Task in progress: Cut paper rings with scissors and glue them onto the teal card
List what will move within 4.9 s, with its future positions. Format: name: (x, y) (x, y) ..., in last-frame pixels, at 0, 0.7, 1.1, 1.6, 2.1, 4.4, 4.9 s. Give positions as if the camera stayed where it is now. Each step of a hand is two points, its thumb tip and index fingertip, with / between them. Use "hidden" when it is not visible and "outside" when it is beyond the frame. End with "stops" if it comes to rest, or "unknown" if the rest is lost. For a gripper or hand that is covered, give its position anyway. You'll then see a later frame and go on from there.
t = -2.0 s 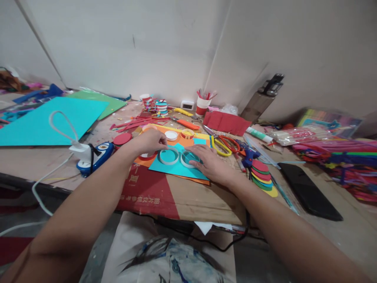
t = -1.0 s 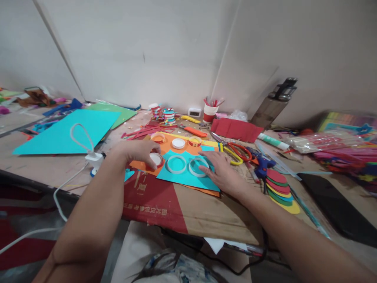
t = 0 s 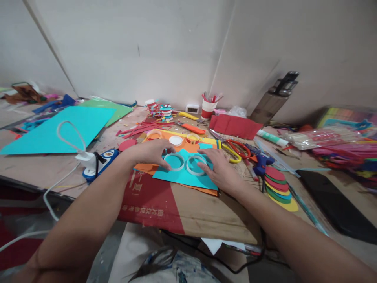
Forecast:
left hand: (171, 169)/(175, 155) (168, 146)/(166, 141) (173, 159)/(176, 145) (176, 167)/(182, 153) (174, 167)/(180, 153) stops
right hand: (198, 162)/(197, 153) (198, 163)/(196, 152) (199, 162)/(197, 152) (199, 163)/(196, 153) (198, 164)/(197, 154) (265, 156)/(277, 149) unknown

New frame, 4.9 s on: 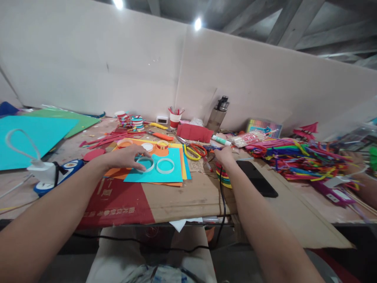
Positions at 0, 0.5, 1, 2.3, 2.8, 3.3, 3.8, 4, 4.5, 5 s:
scissors with red and yellow handles: (190, 149) (190, 149) (188, 147) (183, 186) (162, 198) stops
red pen: hidden hidden hidden (200, 157) (200, 157) (200, 156) (181, 169) (182, 164) stops

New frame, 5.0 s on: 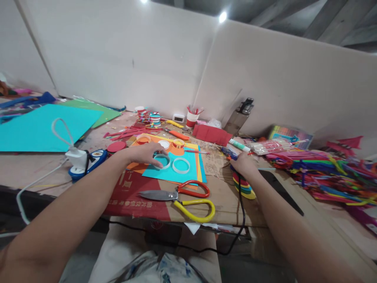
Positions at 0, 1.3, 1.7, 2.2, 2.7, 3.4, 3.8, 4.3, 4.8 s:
blue hot glue gun: (232, 154) (234, 158) (229, 151) (232, 154) (239, 142) (225, 157) stops
red pen: (193, 150) (183, 151) stops
right hand: (231, 158)/(240, 155) (188, 153)/(189, 152) (224, 151)/(229, 150) (231, 159)/(237, 155) (237, 152)/(244, 147) (226, 146)/(222, 146) (214, 140)/(215, 138) unknown

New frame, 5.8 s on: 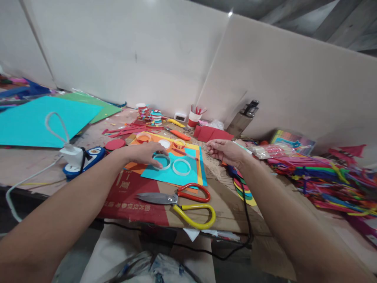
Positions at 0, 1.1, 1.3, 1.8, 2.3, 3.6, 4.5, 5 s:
blue hot glue gun: (231, 168) (231, 168) (231, 168) (227, 161) (227, 160) (218, 131) (211, 141) (210, 142)
left hand: (162, 167)/(167, 157) (163, 161)/(166, 152) (162, 153)/(163, 148) (156, 164)/(162, 152) (160, 163)/(164, 153) (157, 167)/(164, 154) (162, 161)/(165, 152) (161, 153)/(156, 154)
right hand: (208, 144)/(207, 146) (169, 262)/(163, 254) (186, 186)/(184, 190) (228, 169)/(233, 168) (225, 165)/(229, 171) (206, 147)/(213, 139) (202, 154)/(208, 149) (200, 154)/(206, 149)

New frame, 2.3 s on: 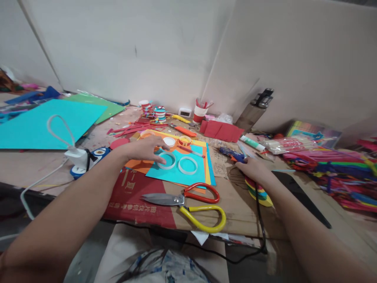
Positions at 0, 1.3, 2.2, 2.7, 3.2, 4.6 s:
blue hot glue gun: (237, 157) (228, 126) (220, 138) (219, 138) stops
left hand: (165, 163)/(169, 151) (162, 166)/(170, 152) (167, 160)/(170, 150) (166, 151)/(161, 153) (164, 151)/(161, 152) (161, 150)/(160, 151)
right hand: (235, 162)/(240, 168) (214, 145)/(221, 136) (209, 152)/(216, 146) (208, 152)/(213, 147) stops

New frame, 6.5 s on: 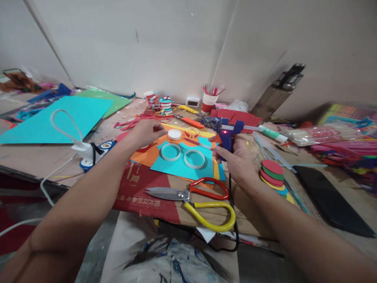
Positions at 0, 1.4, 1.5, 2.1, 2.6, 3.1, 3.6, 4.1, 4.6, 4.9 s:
blue hot glue gun: (227, 130) (215, 137) (215, 137) (213, 138) (208, 142) (200, 147) (195, 146) (190, 146) stops
left hand: (167, 132)/(163, 134) (171, 158)/(176, 143) stops
right hand: (215, 145)/(221, 137) (208, 152)/(212, 138) (208, 152)/(212, 137) (207, 153)/(209, 138) (205, 156)/(204, 143) (200, 158)/(201, 157) (196, 157)/(197, 154) (191, 156)/(191, 154) (190, 156)/(192, 155) (190, 156)/(190, 152)

